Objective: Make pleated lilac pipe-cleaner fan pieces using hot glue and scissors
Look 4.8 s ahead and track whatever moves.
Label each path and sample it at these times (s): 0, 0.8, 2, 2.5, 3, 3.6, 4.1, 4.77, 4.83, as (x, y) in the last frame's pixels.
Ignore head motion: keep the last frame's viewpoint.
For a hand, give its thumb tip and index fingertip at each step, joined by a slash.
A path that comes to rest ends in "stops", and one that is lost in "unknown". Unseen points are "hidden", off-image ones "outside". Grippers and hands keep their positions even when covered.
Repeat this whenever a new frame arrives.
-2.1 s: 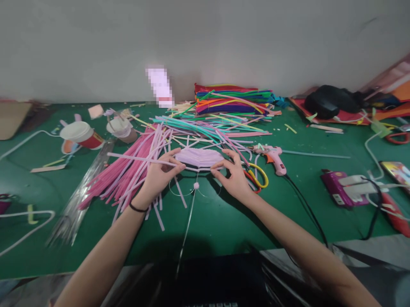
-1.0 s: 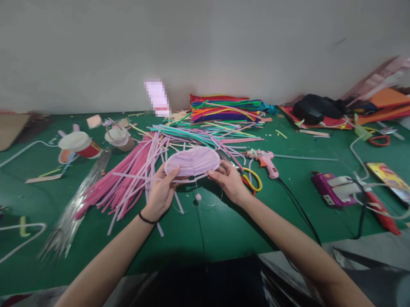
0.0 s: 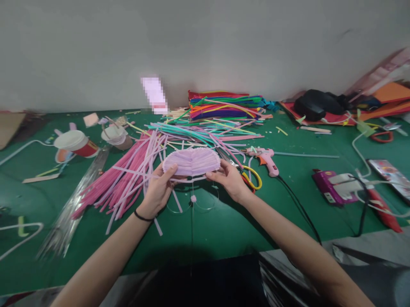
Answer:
lilac pipe-cleaner fan piece on wire frame: (192, 162) (218, 151) (208, 156) (207, 157) (206, 157) (202, 159) (210, 153) (192, 172) (192, 171)
left hand: (179, 166)/(178, 160) (154, 155)/(158, 155) (188, 179)/(194, 168) (179, 174)/(177, 151) (179, 182)/(169, 146) (167, 170)/(182, 154) (179, 173)/(181, 175) (174, 165)/(178, 160) (182, 170)/(183, 169)
right hand: (207, 176)/(209, 163) (216, 163)/(215, 162) (214, 164)/(210, 166) (215, 163)/(210, 165) (213, 163)/(207, 165) (211, 166)/(206, 167) (221, 157)/(218, 163) (212, 165)/(201, 177) (219, 158)/(201, 175)

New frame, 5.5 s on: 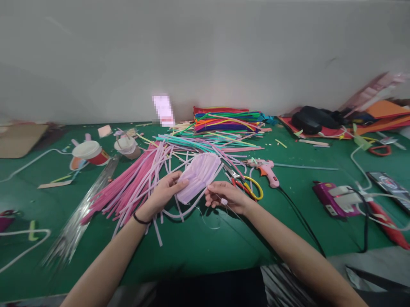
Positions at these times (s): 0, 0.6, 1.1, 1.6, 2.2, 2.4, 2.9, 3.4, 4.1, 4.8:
lilac pipe-cleaner fan piece on wire frame: (199, 177) (187, 198) (191, 189) (192, 190) (191, 194) (192, 193) (192, 194) (191, 195) stops
right hand: (208, 187)/(206, 195) (196, 208)/(199, 210) (197, 197)/(201, 202) (212, 178)/(209, 183) (210, 182)/(211, 186) (209, 182)/(211, 186) (210, 181)/(212, 185) (214, 181)/(214, 182) (207, 190)/(210, 184) (202, 199)/(206, 193)

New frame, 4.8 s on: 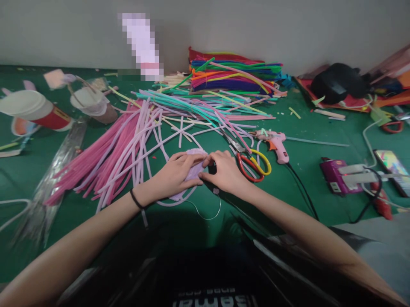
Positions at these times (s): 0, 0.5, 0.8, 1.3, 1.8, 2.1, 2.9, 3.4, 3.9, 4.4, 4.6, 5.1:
left hand: (205, 185)/(206, 160) (204, 184)/(206, 159) (204, 183)/(206, 158) (204, 184)/(206, 168) (203, 181)/(206, 170) (203, 181)/(207, 169) (202, 180)/(207, 170) (202, 179)/(207, 169) (202, 178)/(210, 165) stops
right hand: (200, 175)/(205, 168) (195, 172)/(205, 168) (198, 172)/(210, 164) (211, 160)/(212, 154) (212, 158)/(209, 159) (211, 165)/(208, 160) (211, 159)/(209, 156) (211, 160)/(209, 161) (210, 157)/(209, 158) (210, 155)/(211, 158) (210, 158)/(210, 161) (211, 165)/(209, 165)

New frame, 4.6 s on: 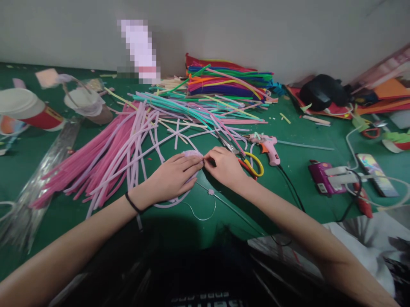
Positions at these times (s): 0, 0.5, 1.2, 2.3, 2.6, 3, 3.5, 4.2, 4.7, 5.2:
lilac pipe-cleaner fan piece on wire frame: (183, 173) (183, 173) (181, 175) (182, 179) (182, 177) (181, 179) (182, 178) (180, 180) (155, 143) (185, 151)
left hand: (197, 180)/(205, 166) (196, 179)/(205, 167) (191, 165)/(192, 145) (206, 155)/(198, 160) (205, 154)/(201, 158) (204, 155)/(199, 160) (202, 151)/(198, 155) (201, 152)/(195, 156) (149, 110)/(149, 112) (157, 122)/(168, 122)
right hand: (205, 160)/(205, 163) (206, 166)/(204, 167) (206, 166)/(206, 166) (204, 161)/(205, 165) (206, 161)/(206, 162) (204, 162)/(205, 163) (203, 159)/(204, 161) (201, 159)/(204, 162) (239, 136)/(236, 125) (205, 148)/(199, 135)

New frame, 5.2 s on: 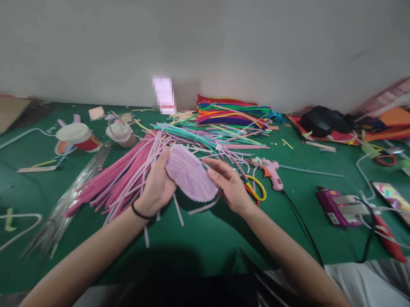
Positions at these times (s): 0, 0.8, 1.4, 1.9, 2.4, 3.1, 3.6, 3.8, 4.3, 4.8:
lilac pipe-cleaner fan piece on wire frame: (192, 173) (190, 171) (183, 168) (194, 209) (192, 210) (191, 211) (194, 209) (192, 209) stops
left hand: (171, 149)/(179, 149) (201, 168)/(197, 163) (186, 169)/(190, 166) (195, 215)/(194, 198) (200, 222)/(195, 202) (201, 224)/(195, 200) (200, 222)/(198, 197) (197, 222)/(203, 202) (208, 232)/(207, 205) (209, 227)/(215, 203)
right hand: (208, 171)/(204, 159) (208, 175)/(206, 171) (207, 174)/(206, 173) (210, 191)/(208, 184) (196, 195)/(197, 196) (201, 200)/(198, 198) (217, 196)/(215, 196) (218, 198)/(217, 201) (221, 198)/(220, 202) (223, 200)/(220, 204)

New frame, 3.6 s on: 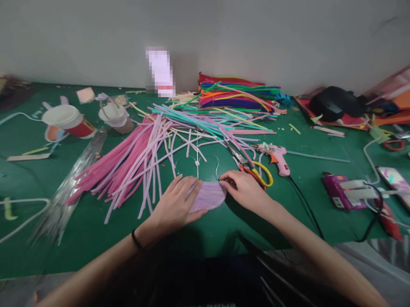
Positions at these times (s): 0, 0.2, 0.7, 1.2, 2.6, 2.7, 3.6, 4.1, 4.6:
lilac pipe-cleaner fan piece on wire frame: (199, 195) (197, 195) (196, 197) (196, 197) (195, 197) (195, 198) (196, 198) (216, 167) (240, 138)
left hand: (206, 208)/(203, 184) (203, 208)/(209, 189) (214, 217)/(212, 191) (215, 213)/(220, 190) (217, 214)/(220, 191) (216, 214)/(220, 190) (215, 210)/(218, 190) (192, 172)/(201, 163) (219, 111)/(214, 120)
right hand: (222, 183)/(220, 183) (224, 185)/(223, 188) (226, 185)/(226, 188) (229, 186)/(225, 190) (226, 195)/(220, 188) (225, 195)/(219, 189) (224, 184)/(224, 188) (234, 153)/(229, 148) (233, 109)/(233, 92)

